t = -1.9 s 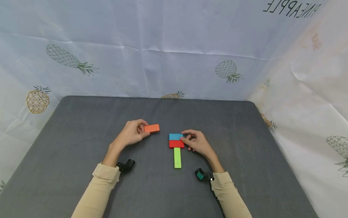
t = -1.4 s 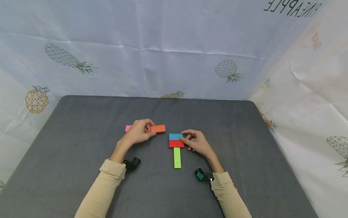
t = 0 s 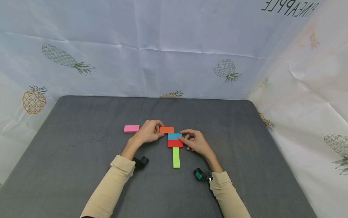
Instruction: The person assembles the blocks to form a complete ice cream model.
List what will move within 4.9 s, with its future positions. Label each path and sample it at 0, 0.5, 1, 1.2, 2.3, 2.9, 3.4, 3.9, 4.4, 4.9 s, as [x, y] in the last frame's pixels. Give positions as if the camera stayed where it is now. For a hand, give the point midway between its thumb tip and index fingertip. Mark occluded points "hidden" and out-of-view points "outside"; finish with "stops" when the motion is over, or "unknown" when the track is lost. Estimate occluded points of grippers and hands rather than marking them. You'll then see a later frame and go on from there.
orange block: [167, 130] [167, 130] [168, 130] [168, 130] [173, 130] stops

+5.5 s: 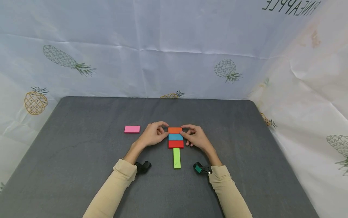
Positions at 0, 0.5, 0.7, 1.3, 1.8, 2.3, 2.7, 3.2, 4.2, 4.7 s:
pink block: [132, 129] [132, 129] [132, 129] [132, 129] [132, 129] [132, 129] [132, 129] [134, 127] [156, 121] [162, 123]
left hand: [168, 131] [160, 137] [157, 138] [139, 135] [127, 132] [126, 131] [128, 131] [129, 130] [151, 123] [159, 124]

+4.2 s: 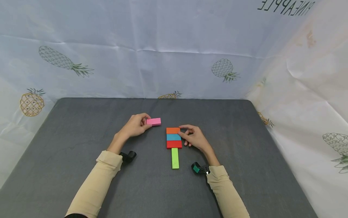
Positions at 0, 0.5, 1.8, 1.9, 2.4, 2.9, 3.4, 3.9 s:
pink block: [154, 122] [160, 123] [166, 125] [166, 124] [167, 124] [171, 125] stops
left hand: [149, 124] [156, 124] [158, 124] [158, 125] [160, 125] [164, 125] stops

